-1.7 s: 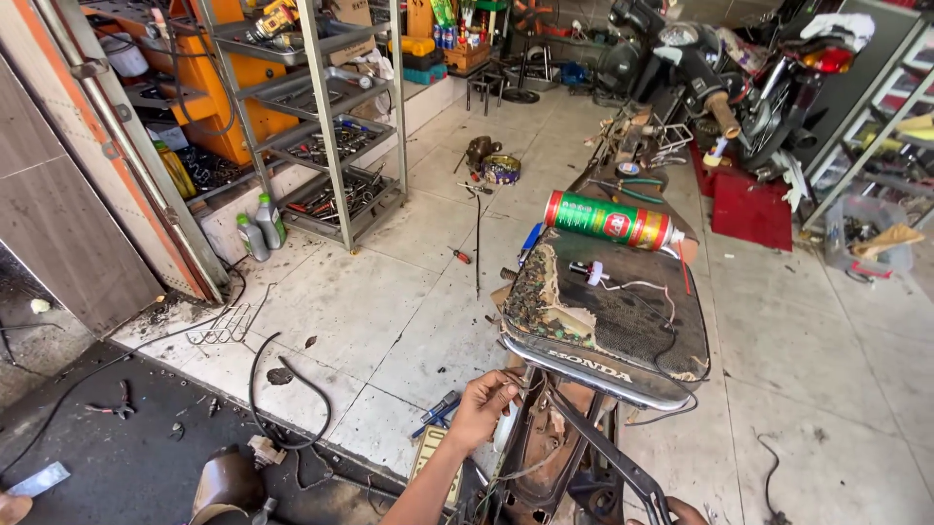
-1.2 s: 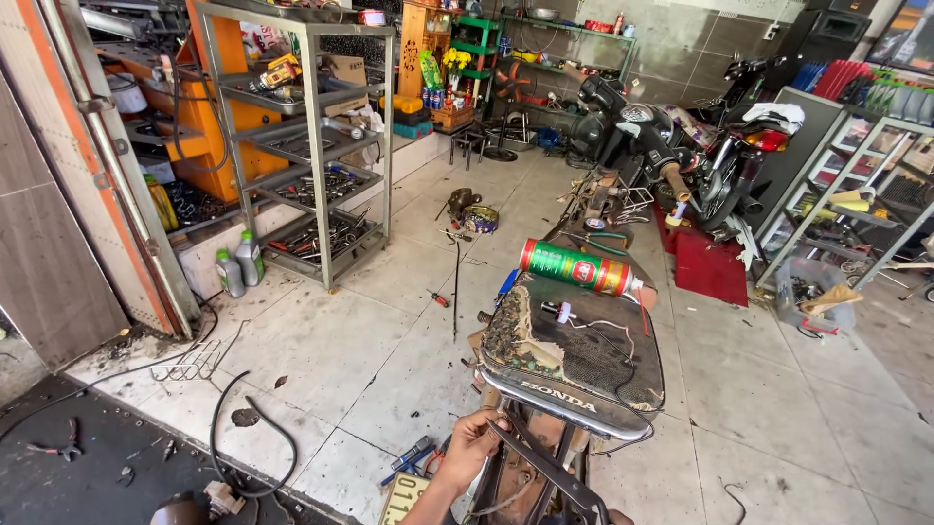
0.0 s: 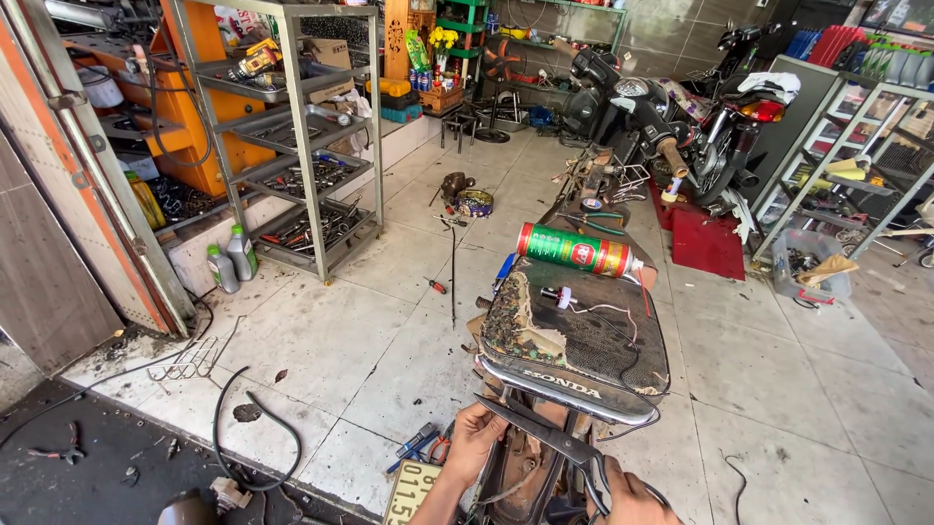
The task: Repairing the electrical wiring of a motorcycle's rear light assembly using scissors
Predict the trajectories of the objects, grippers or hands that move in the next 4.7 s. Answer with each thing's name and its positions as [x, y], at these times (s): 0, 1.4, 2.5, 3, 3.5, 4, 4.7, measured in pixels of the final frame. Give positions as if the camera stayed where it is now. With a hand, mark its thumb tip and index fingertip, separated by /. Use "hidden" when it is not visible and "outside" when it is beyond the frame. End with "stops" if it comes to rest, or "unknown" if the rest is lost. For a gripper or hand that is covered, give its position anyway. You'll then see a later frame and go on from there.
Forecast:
right hand: [601, 507]/[613, 459] [628, 500]/[618, 444] [629, 503]/[619, 444] [624, 510]/[619, 446] [626, 509]/[618, 444] [626, 510]/[619, 447] [612, 511]/[616, 442]

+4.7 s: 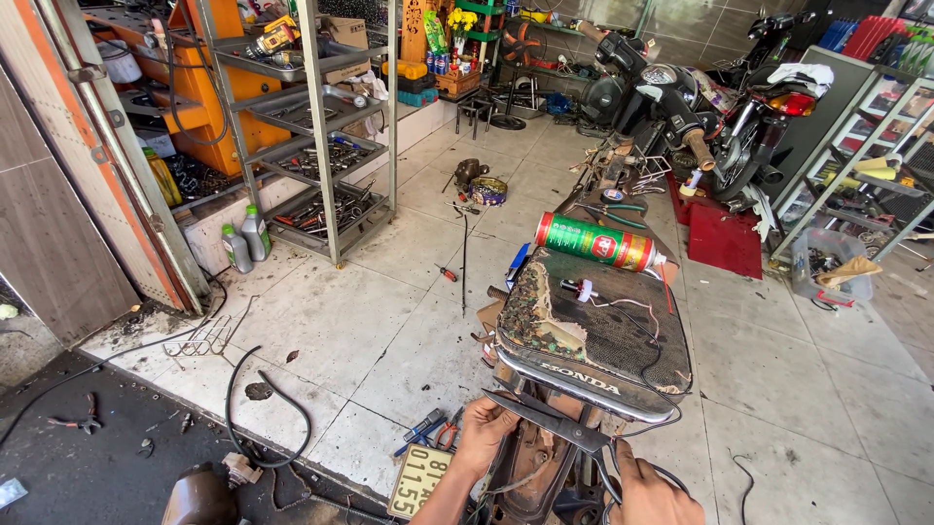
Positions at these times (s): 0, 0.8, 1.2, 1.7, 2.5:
large metal scissors: [582, 436] [584, 436] [584, 433] [584, 433] [596, 451]
right hand: [620, 506]/[626, 437] [642, 488]/[626, 435] [640, 496]/[627, 437] [631, 509]/[630, 440] [634, 504]/[624, 467]

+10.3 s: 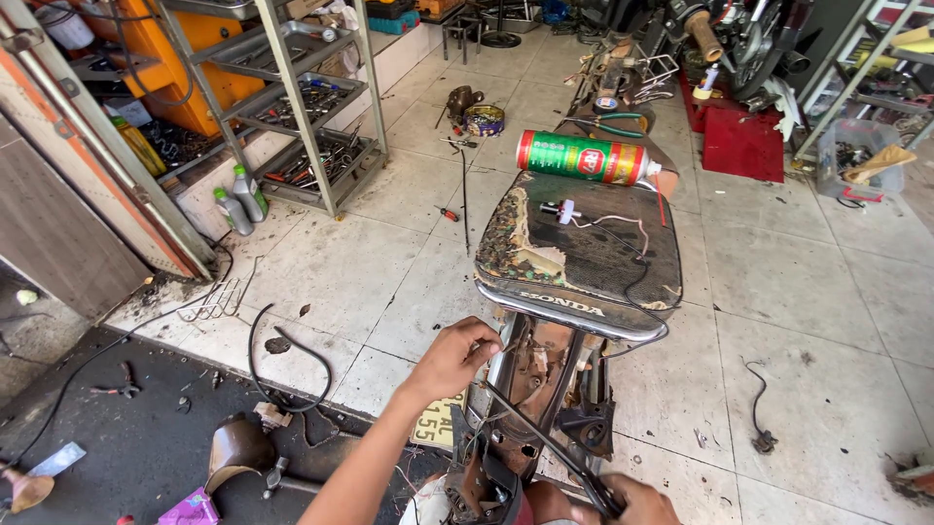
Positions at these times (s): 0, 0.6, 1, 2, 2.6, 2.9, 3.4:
large metal scissors: [575, 467] [592, 441] [603, 425] [599, 358] [592, 360] stops
thin tail light wires: [473, 386] [480, 381] [489, 366] stops
left hand: [493, 349]/[497, 350] [508, 354]/[509, 338] [506, 337]/[516, 328] [514, 341]/[513, 327] [515, 339]/[511, 328] [514, 341]/[516, 331] [515, 343]/[518, 336]

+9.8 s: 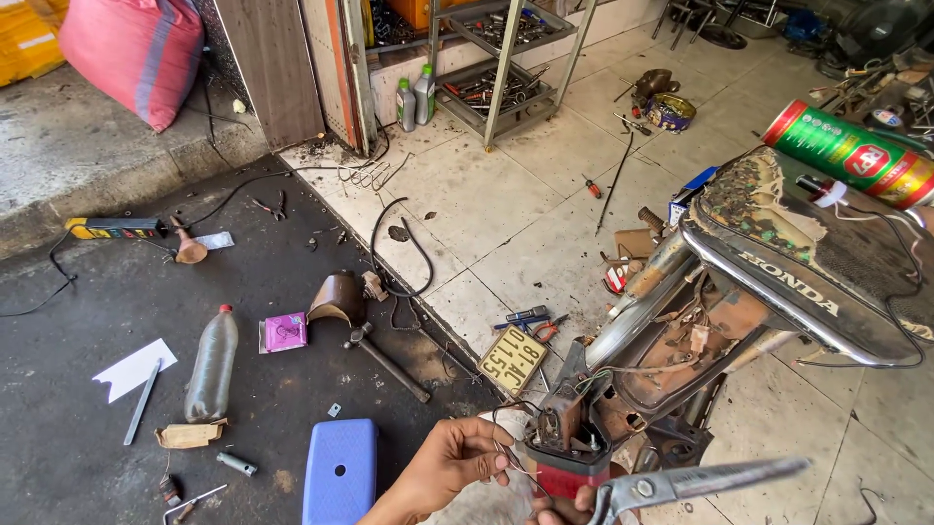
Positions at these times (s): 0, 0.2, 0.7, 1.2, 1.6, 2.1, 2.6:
large metal scissors: hidden hidden hidden [673, 520] [668, 488] [610, 471] [688, 456]
thin tail light wires: [506, 454] [505, 456] [494, 462] [533, 464] [530, 458] [519, 440] [528, 459]
left hand: [505, 464]/[510, 450] [502, 472]/[510, 450] [431, 474]/[478, 436] [537, 482]/[541, 471] [549, 506]/[537, 502] [529, 500]/[532, 491] [541, 478]/[545, 474]

